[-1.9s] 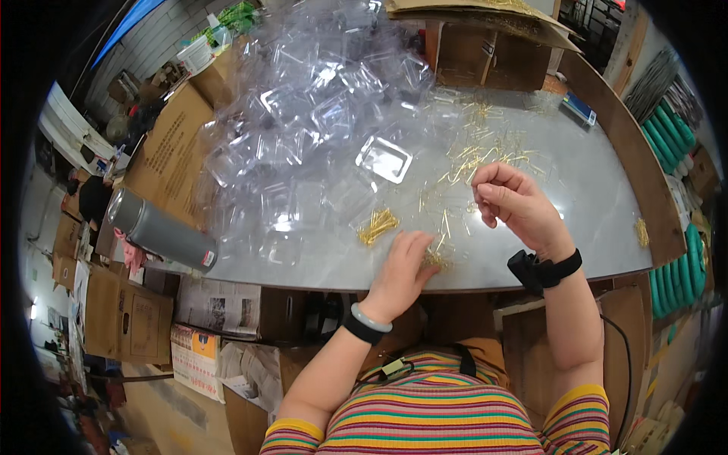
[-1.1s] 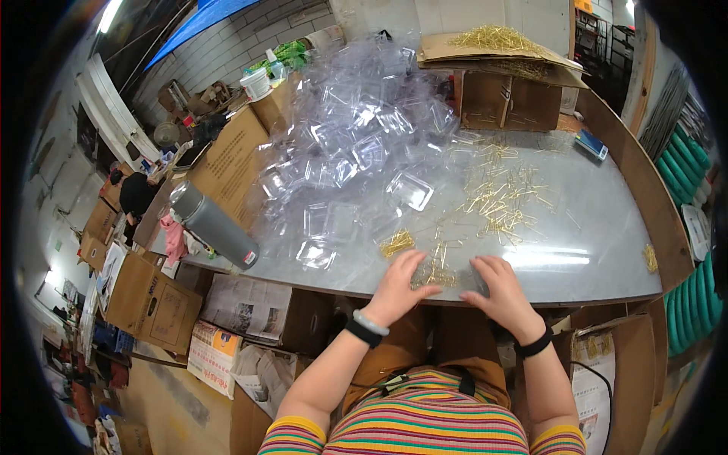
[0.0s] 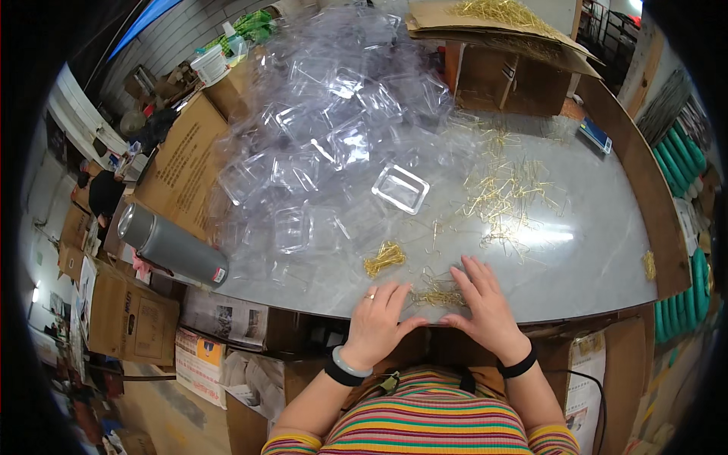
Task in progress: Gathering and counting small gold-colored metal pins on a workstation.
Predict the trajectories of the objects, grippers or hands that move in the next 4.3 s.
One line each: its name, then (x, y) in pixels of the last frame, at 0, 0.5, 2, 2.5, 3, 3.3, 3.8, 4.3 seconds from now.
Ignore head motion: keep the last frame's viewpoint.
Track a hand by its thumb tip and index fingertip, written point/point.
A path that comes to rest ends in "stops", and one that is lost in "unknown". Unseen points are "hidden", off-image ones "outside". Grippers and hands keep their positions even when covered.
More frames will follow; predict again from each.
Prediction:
clear plastic tray of gold pins: (384, 258) (384, 258) (384, 258) (384, 258) (384, 258) (384, 258) (377, 257) (386, 322)
left hand: (421, 316)/(407, 288) (416, 308)/(414, 289) (430, 306)/(436, 273) (435, 309)/(439, 263) (430, 307)/(435, 265) (416, 320)/(425, 285) (357, 276)/(357, 275) (358, 332)/(362, 336)
right hand: (452, 304)/(454, 272) (463, 302)/(464, 275) (446, 308)/(444, 269) (451, 308)/(456, 267) (453, 311)/(447, 289) stops

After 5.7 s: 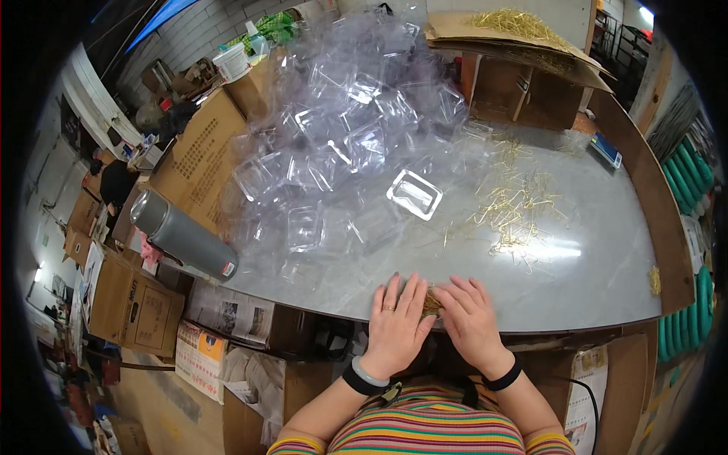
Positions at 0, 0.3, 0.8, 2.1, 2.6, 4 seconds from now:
clear plastic tray of gold pins: (431, 303) (441, 304) (453, 303) (439, 305) (453, 300) (642, 280)
left hand: (430, 317)/(421, 282) (434, 318)/(434, 276) (434, 320)/(442, 285) (431, 335)/(423, 267) (440, 323)/(444, 286) (416, 316)/(418, 285)
right hand: (449, 309)/(441, 291) (452, 308)/(453, 283) (463, 316)/(478, 283) (446, 326)/(445, 292) (449, 332)/(461, 290) (633, 293)/(646, 284)

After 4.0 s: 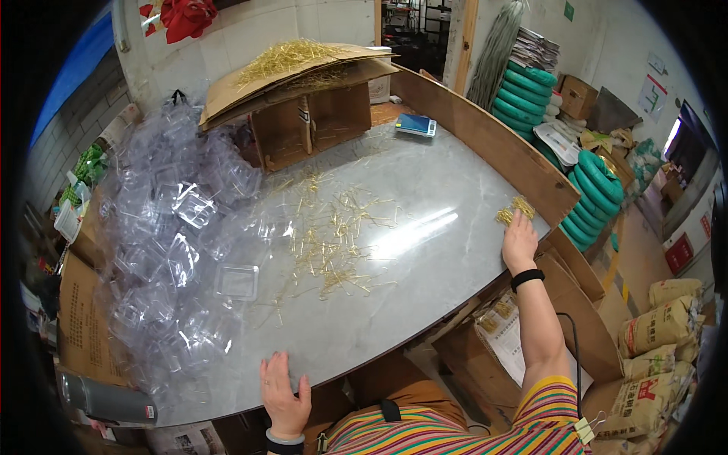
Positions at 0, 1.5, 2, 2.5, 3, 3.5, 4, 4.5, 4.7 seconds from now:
bunch of gold pins: hidden (337, 309) (324, 341) (328, 340) (336, 339) (328, 346) (334, 348) (327, 355) (324, 353)
left hand: (300, 379)/(283, 355) (337, 367)/(305, 337) (340, 358)/(304, 322) (339, 355)/(304, 326) (346, 360)/(314, 326) (340, 361)/(311, 326) (343, 364)/(316, 325) (340, 366)/(313, 329) (337, 371)/(305, 332)
right hand: (507, 230)/(517, 214) (357, 331)/(334, 309) (352, 349)/(330, 340) (348, 334)/(333, 323) (358, 336)/(353, 330) (329, 369)/(321, 322) (347, 368)/(323, 323) (333, 386)/(318, 338) (338, 377)/(325, 322)

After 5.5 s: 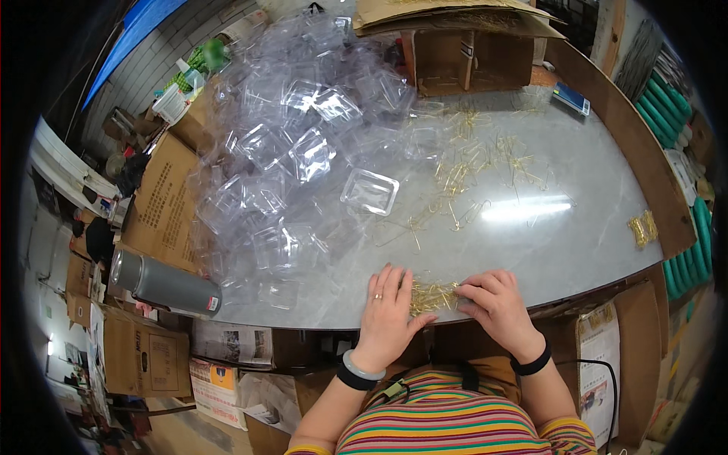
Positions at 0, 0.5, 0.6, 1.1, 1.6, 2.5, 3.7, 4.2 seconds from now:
bunch of gold pins: (432, 297) (435, 288) (434, 288) (414, 287) (431, 276) (433, 285) (424, 291) (422, 293)
left hand: (429, 317)/(409, 274) (435, 303)/(430, 258) (436, 305)/(422, 253) (405, 316)/(389, 280) (427, 295)/(412, 264) (426, 305)/(421, 265) (423, 308)/(416, 259) (419, 311)/(413, 257)
right hand: (466, 309)/(461, 287) (451, 305)/(441, 262) (448, 303)/(445, 257) (422, 314)/(426, 263) (441, 333)/(441, 311) (444, 305)/(445, 264) (435, 306)/(426, 273) (425, 308)/(426, 270)

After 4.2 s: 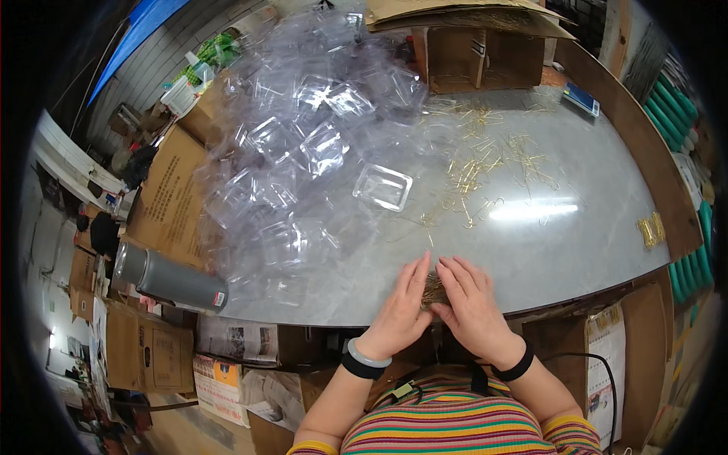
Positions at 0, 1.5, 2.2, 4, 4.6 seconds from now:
bunch of gold pins: (433, 290) (449, 288) (430, 296) (441, 286) (449, 282)
left hand: (430, 308)/(425, 254) (445, 307)/(445, 270) (439, 315)/(422, 254) (426, 301)/(421, 274) (435, 304)/(433, 269)
right hand: (437, 306)/(439, 267) (458, 301)/(451, 263) (445, 307)/(441, 283) (457, 303)/(457, 273) (464, 300)/(459, 264)

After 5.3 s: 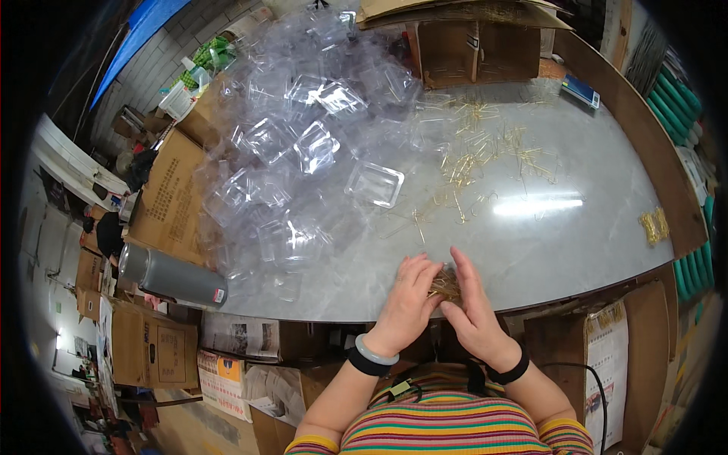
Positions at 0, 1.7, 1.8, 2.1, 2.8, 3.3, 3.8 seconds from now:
bunch of gold pins: (446, 286) hidden hidden (427, 288) (429, 286) (435, 279) (414, 298)
clear plastic tray: hidden hidden hidden hidden (356, 280) (366, 301) (422, 332)
left hand: (439, 297)/(439, 265) (436, 294)/(425, 245) (438, 295)/(426, 243) (342, 284)/(326, 262) (346, 279)/(324, 252) (365, 297)/(357, 299) (409, 337)/(406, 316)
right hand: (448, 302)/(457, 255) (451, 299)/(435, 271) (451, 299)/(435, 272) (453, 295)/(438, 276) (455, 292)/(443, 275) (461, 286)/(448, 266) (442, 303)/(422, 284)

